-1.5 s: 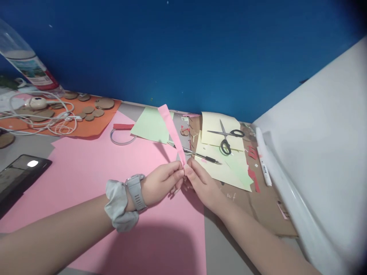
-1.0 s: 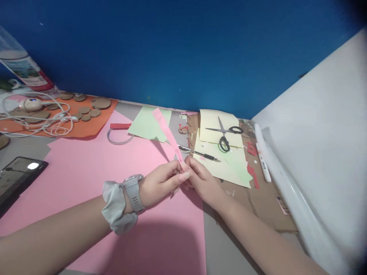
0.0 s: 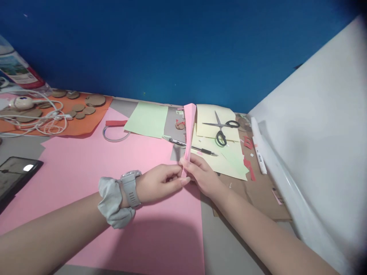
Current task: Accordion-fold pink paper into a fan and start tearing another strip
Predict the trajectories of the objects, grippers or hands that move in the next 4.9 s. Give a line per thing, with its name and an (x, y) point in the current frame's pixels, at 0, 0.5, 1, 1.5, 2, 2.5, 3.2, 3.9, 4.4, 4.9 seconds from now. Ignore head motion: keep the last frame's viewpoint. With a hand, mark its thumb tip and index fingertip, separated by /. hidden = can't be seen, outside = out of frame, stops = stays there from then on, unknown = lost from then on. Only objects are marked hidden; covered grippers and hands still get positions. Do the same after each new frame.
folded pink paper: (189, 139) (195, 142) (199, 142) (198, 142) (194, 141) (197, 143) (192, 145) (183, 159) (178, 164) (177, 162)
left hand: (189, 180)/(172, 185) (188, 173)/(185, 188) (183, 165)/(184, 180) (186, 167)/(189, 182) (185, 168)/(186, 185) (182, 163)/(183, 176) (182, 160)/(183, 174) (182, 160)/(183, 172) (178, 159)/(169, 173) (176, 163)/(170, 172)
right hand: (181, 161)/(182, 171) (185, 155)/(184, 167) (185, 153)/(186, 174) (185, 154)/(185, 173) (183, 156)/(187, 176) (188, 151)/(187, 169) (188, 153)/(184, 169) (188, 150)/(190, 162) (182, 160)/(188, 169) (178, 167)/(184, 175)

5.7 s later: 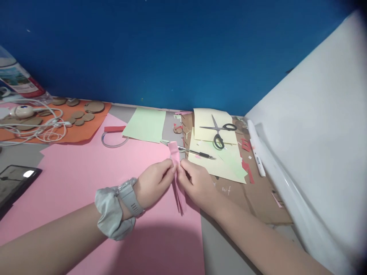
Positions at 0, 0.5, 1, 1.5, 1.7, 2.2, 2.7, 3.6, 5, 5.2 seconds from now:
folded pink paper: (178, 176) (180, 183) (177, 192) (178, 204) (179, 203) (180, 205) (178, 213) (180, 193) (176, 204) (175, 208)

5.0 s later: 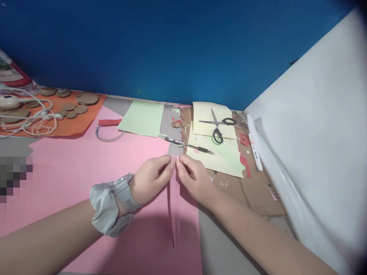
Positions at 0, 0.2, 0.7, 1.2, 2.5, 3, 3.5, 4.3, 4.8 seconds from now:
folded pink paper: (175, 199) (173, 203) (159, 209) (156, 217) (166, 206) (169, 186) (166, 187) (170, 183) (168, 194)
left hand: (175, 162)/(166, 174) (175, 163)/(164, 174) (176, 163)/(177, 174) (175, 168)/(173, 182) (182, 174)/(177, 180) (181, 167)/(183, 182) (181, 163)/(185, 177) stops
right hand: (176, 163)/(187, 173) (178, 163)/(187, 175) (174, 161)/(184, 170) (172, 171)/(186, 172) (174, 160)/(182, 173) (185, 149)/(188, 162) (184, 149)/(187, 163) (188, 146)/(192, 163) (180, 152)/(185, 168)

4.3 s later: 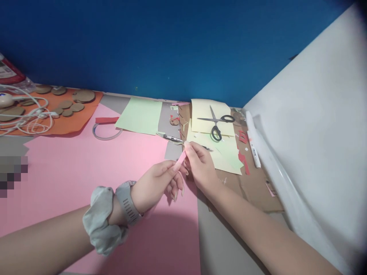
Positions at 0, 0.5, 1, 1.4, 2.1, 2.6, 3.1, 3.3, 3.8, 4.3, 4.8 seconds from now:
folded pink paper: (167, 182) (166, 192) (165, 191) (164, 190) (168, 187) (170, 183) (172, 179) (171, 182) (175, 182) (179, 182) (180, 180)
left hand: (181, 163)/(185, 175) (179, 163)/(182, 177) (181, 164)/(182, 178) (180, 163)/(182, 177) (178, 161)/(182, 176) (179, 161)/(182, 176) (183, 166)/(183, 178) (183, 168)/(183, 179) (184, 172)/(184, 190) (188, 177)/(186, 194) (188, 182)/(182, 196)
right hand: (185, 144)/(190, 161) (178, 151)/(183, 166) (178, 150)/(182, 169) (179, 150)/(182, 169) (177, 151)/(181, 168) (176, 152)/(181, 169) (178, 152)/(181, 169) (178, 152)/(182, 169) (180, 150)/(185, 166) (182, 149)/(187, 165) (184, 146)/(189, 163)

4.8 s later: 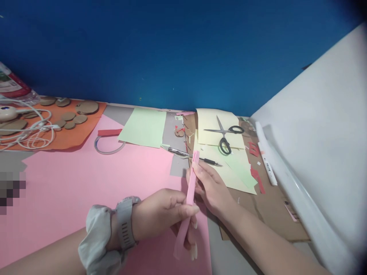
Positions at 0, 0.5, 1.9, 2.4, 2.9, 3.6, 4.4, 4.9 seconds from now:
folded pink paper: (189, 203) (189, 197) (191, 171) (195, 168) (202, 161) (196, 168) (184, 166) (186, 164)
left hand: (199, 208)/(192, 224) (196, 197)/(190, 210) (186, 184)/(184, 202) (183, 181)/(181, 199) (185, 178)/(184, 193) (181, 177)/(191, 196) (183, 174)/(184, 185) (185, 177)/(179, 176)
right hand: (193, 162)/(198, 182) (197, 157)/(201, 177) (189, 164)/(196, 181) (192, 163)/(198, 180) (199, 159)/(200, 178) (197, 161)/(194, 173) (192, 164)/(190, 174) (185, 168)/(183, 172)

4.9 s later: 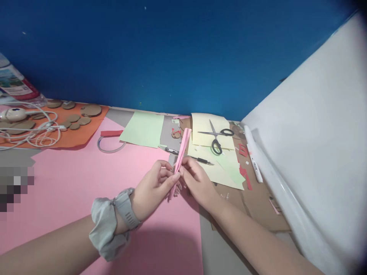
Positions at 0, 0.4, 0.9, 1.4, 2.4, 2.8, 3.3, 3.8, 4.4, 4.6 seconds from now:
folded pink paper: (179, 162) (181, 161) (180, 163) (177, 169) (178, 179) (177, 179) (171, 188) (174, 191) (172, 195) (175, 190)
left hand: (179, 173)/(173, 173) (177, 171)/(178, 180) (183, 181)/(175, 181) (182, 179)/(177, 174) (180, 178)/(179, 185) (173, 171)/(175, 179) (161, 159)/(168, 166) (174, 171)/(167, 182) (176, 173)/(175, 183) (170, 168)/(177, 170)
right hand: (179, 166)/(177, 170) (180, 163)/(179, 170) (179, 166)/(184, 167) (178, 169)/(182, 173) (177, 169)/(174, 171) (173, 168)/(168, 174) (171, 174)/(175, 184) (167, 188)/(181, 193) (171, 184)/(183, 178) (176, 168)/(180, 174)

